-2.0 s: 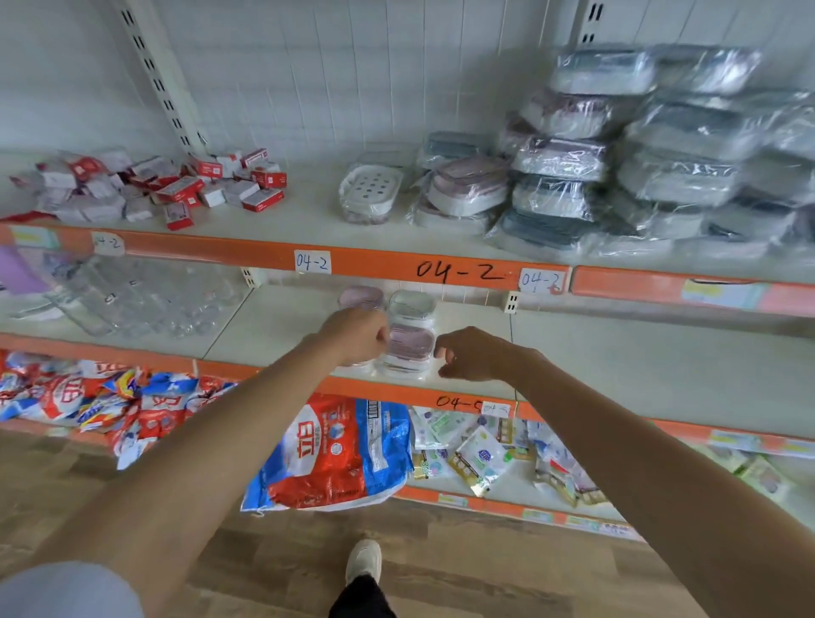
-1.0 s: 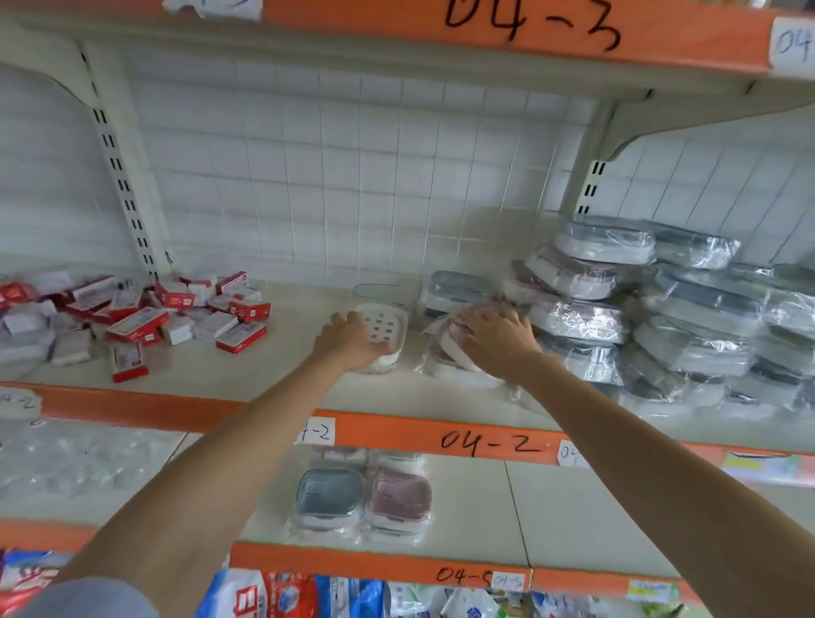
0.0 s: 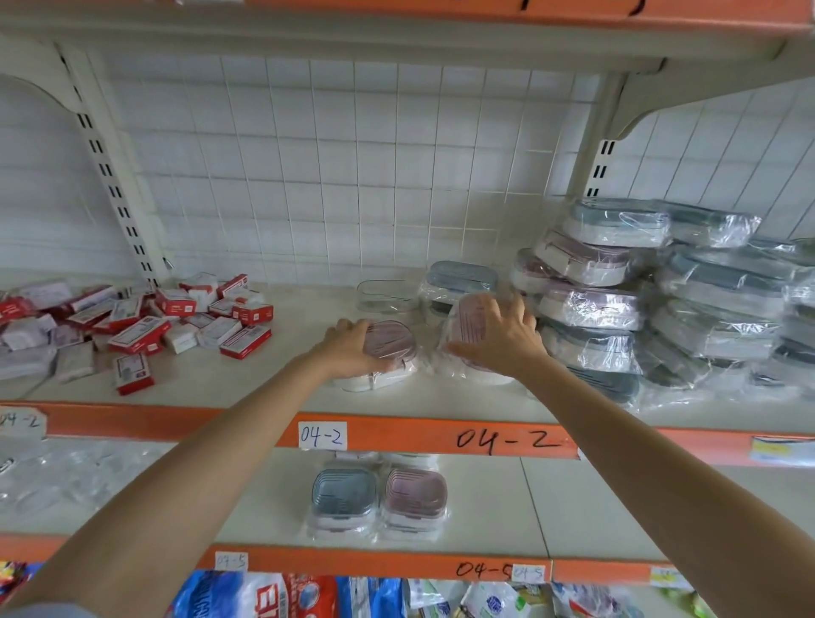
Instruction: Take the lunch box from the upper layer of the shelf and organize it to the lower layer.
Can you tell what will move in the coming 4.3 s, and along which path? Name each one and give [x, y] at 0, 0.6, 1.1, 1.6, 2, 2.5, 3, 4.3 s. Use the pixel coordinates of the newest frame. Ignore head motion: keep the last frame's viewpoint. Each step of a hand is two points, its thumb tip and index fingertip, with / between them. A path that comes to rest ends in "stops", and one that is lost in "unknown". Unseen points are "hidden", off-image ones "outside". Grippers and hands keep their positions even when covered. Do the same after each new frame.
pink-lidded lunch box: [381, 353] [385, 354] [402, 450] [443, 531] [433, 574] [402, 550] [359, 455] [365, 453]
pink-lidded lunch box: [472, 327] [475, 358] [528, 477] [565, 563] [576, 591] [498, 564] [418, 465] [424, 452]
left hand: [398, 366]/[373, 320] [408, 378]/[350, 335] [423, 473]/[357, 436] [447, 562]/[392, 485] [423, 606]/[390, 523] [394, 578]/[370, 501] [362, 466]/[330, 435] [374, 495]/[373, 492]
right hand: [445, 348]/[480, 295] [461, 400]/[481, 311] [511, 510]/[512, 409] [538, 590]/[532, 490] outside/[552, 531] [487, 592]/[489, 512] [416, 476]/[434, 439] [409, 503]/[401, 480]

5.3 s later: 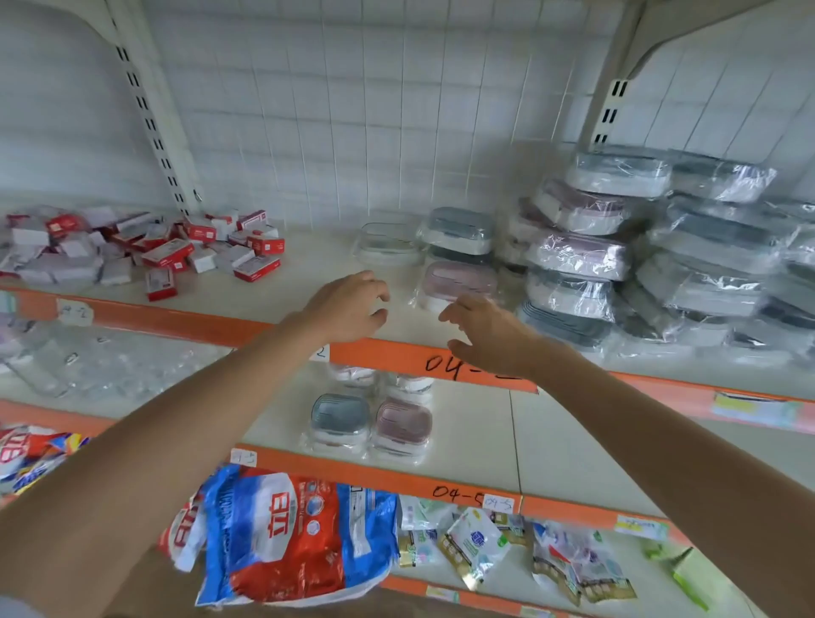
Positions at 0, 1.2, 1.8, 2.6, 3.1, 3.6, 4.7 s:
green-lidded lunch box: [388, 243] [380, 272] [364, 281] [367, 411] [338, 457] [348, 398] [337, 401]
pink-lidded lunch box: [457, 285] [434, 277] [428, 294] [434, 459] [431, 475] [394, 406] [398, 412]
left hand: [385, 308]/[387, 298] [383, 274]/[368, 253] [384, 297]/[351, 250] [379, 455]/[341, 392] [347, 472]/[323, 432] [349, 409]/[333, 381] [332, 430]/[334, 416]
right hand: [447, 339]/[437, 310] [425, 288]/[435, 269] [426, 327]/[454, 268] [441, 502]/[455, 424] [431, 507]/[456, 455] [397, 426]/[415, 394] [398, 442]/[406, 420]

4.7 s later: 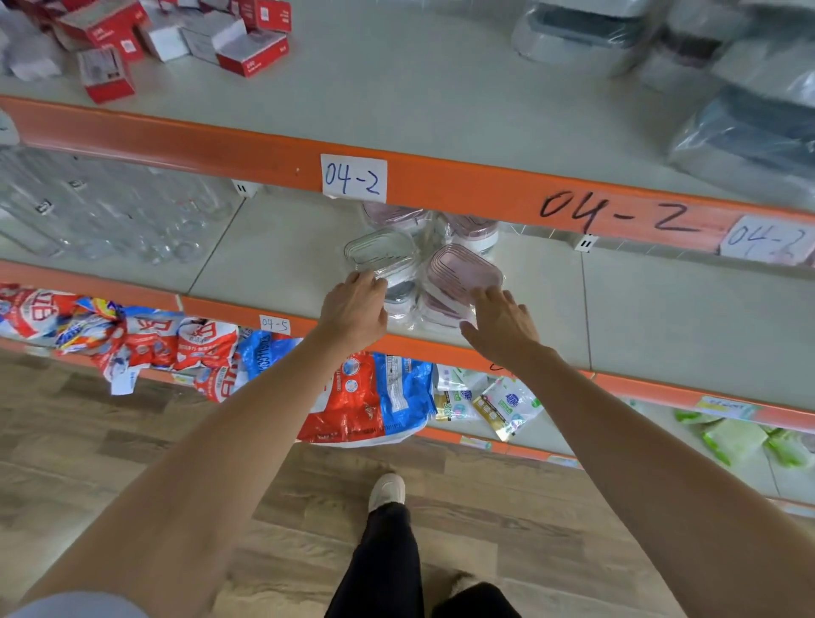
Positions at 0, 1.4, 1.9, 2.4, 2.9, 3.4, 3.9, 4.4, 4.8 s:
blue-lidded lunch box: [592, 6] [592, 6] outside outside [423, 40] [439, 77] [476, 168] [453, 396] [441, 378]
blue-lidded lunch box: [579, 39] [579, 39] [579, 39] [600, 25] [556, 40] [549, 91] [608, 160] [571, 367] [549, 364]
left hand: [379, 302]/[379, 285] [627, 5]/outside outside [548, 19]/outside [426, 75]/outside [447, 124]/[424, 28] [489, 233]/[421, 109] [456, 427]/[405, 339] [446, 404]/[395, 328]
right hand: [463, 317]/[472, 291] outside/[781, 37] outside outside [550, 60]/outside [556, 129]/[574, 66] [602, 228]/[683, 116] [573, 420]/[615, 327] [544, 409]/[586, 325]

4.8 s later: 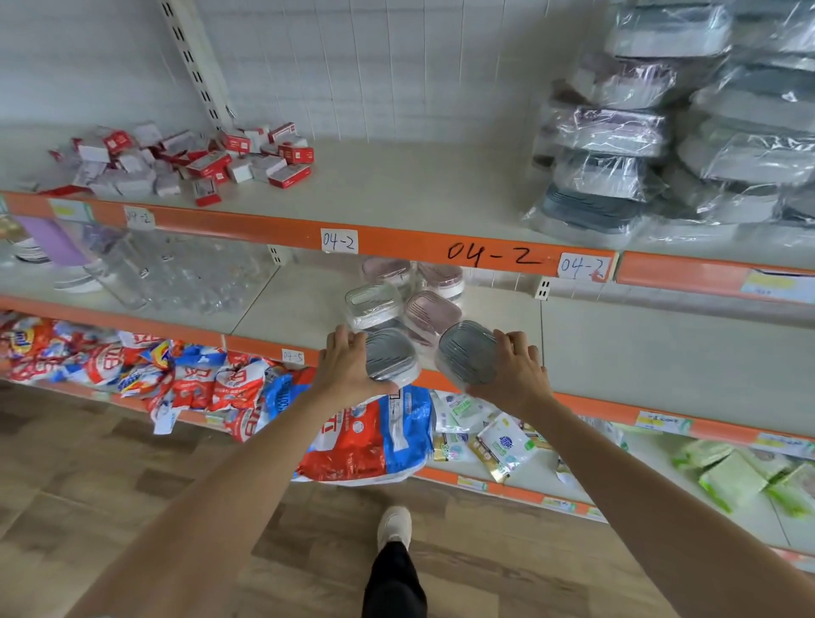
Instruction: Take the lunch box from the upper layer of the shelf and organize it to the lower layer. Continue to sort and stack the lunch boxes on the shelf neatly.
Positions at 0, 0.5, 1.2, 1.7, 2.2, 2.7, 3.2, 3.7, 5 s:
blue-lidded lunch box: [388, 358] [392, 303] [397, 264] [387, 268] stops
blue-lidded lunch box: [467, 356] [450, 302] [437, 254] [430, 267] [439, 271] stops
blue-lidded lunch box: [669, 29] [669, 29] [669, 29] [669, 29] [669, 29] [669, 29] [669, 29] [669, 29] outside
left hand: [398, 384]/[367, 336] [399, 323]/[374, 296] [403, 266]/[385, 250] [399, 287]/[399, 274] [390, 344]/[393, 331] [442, 373]/[442, 365] [534, 277]/[527, 270] [625, 113]/[625, 106] [596, 90]/[643, 49]
right hand: [464, 386]/[494, 331] [442, 326]/[475, 293] [424, 269]/[456, 251] [423, 278]/[439, 261] [420, 343]/[424, 325] [477, 381]/[482, 357] [583, 297]/[593, 270] [698, 163]/[720, 127] [760, 15]/outside

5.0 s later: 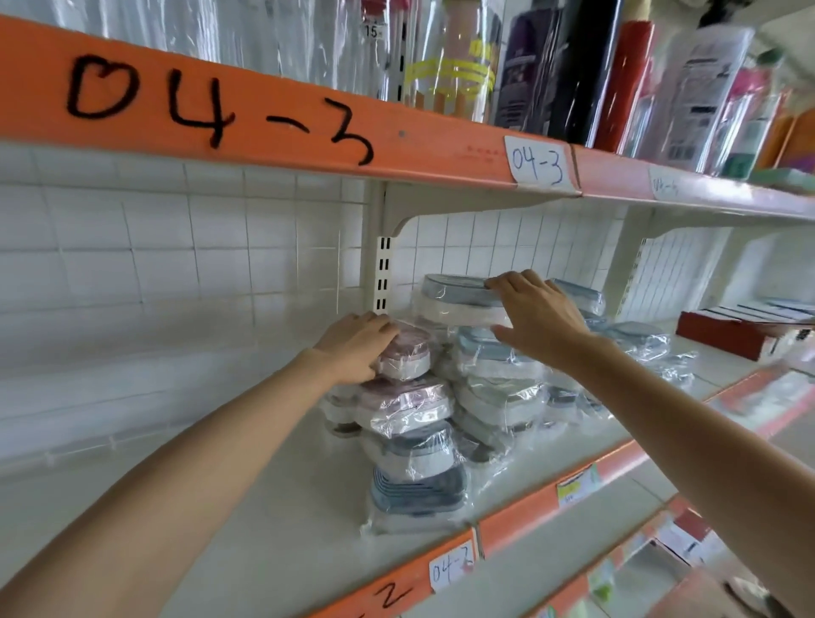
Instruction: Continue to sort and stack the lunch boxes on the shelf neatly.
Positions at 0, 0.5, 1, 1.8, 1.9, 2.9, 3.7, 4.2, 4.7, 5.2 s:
pink-lidded lunch box: [401, 354] [230, 368] [70, 578] [131, 550] [166, 549] outside outside outside outside outside
blue-lidded lunch box: [461, 301] [336, 333] [184, 545] [251, 521] [286, 522] outside outside outside outside outside
left hand: [376, 362]/[401, 327] [204, 396]/[199, 363] outside/[54, 535] [155, 611]/[99, 496] [192, 611]/[129, 496] outside outside outside outside outside
right hand: [487, 322]/[483, 272] [354, 358]/[354, 303] [224, 555]/[202, 495] [259, 584]/[288, 473] [293, 588]/[319, 468] outside outside outside/[282, 616] outside outside

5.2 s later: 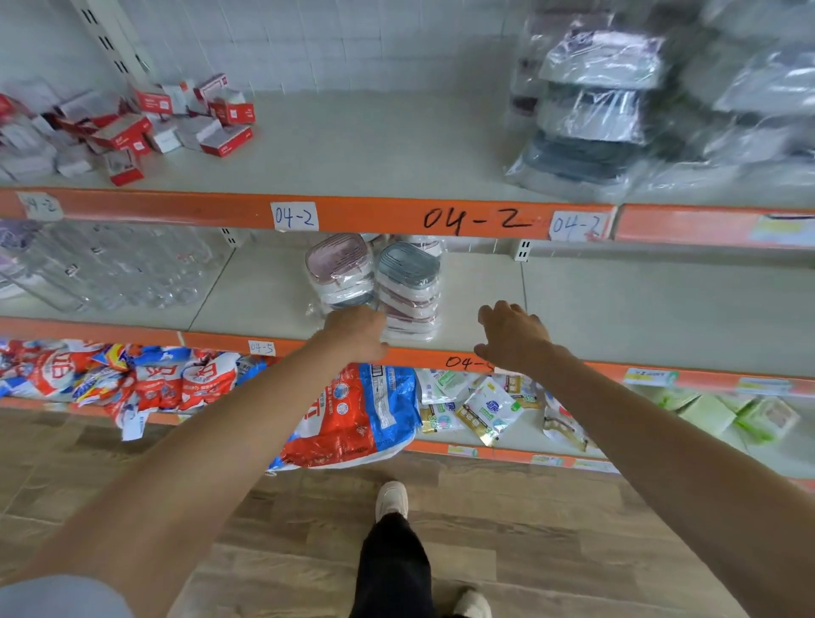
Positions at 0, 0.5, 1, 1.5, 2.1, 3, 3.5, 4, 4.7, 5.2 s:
pink-lidded lunch box: [601, 60] [601, 60] [627, 60] [543, 60] [439, 166] [525, 359] [521, 345] [505, 317] [482, 280] [489, 278]
blue-lidded lunch box: [591, 113] [591, 113] [591, 113] [582, 108] [567, 109] [621, 378] [570, 360] [565, 329] [534, 282] [545, 286]
left hand: [388, 341]/[378, 325] [492, 223]/[483, 224] [638, 53]/[615, 7] [565, 57]/[540, 3] [461, 175]/[427, 133] [538, 387]/[497, 343] [520, 364]/[497, 338] [515, 349]/[495, 318] [493, 320]/[473, 284] [507, 350]/[495, 346]
right hand: [474, 342]/[481, 313] [597, 252]/[604, 219] [679, 123]/[704, 100] [573, 87]/[592, 73] [561, 137]/[597, 76] [639, 418]/[625, 359] [574, 387]/[578, 351] [580, 380]/[569, 349] [530, 318]/[535, 287] [550, 354]/[543, 342]

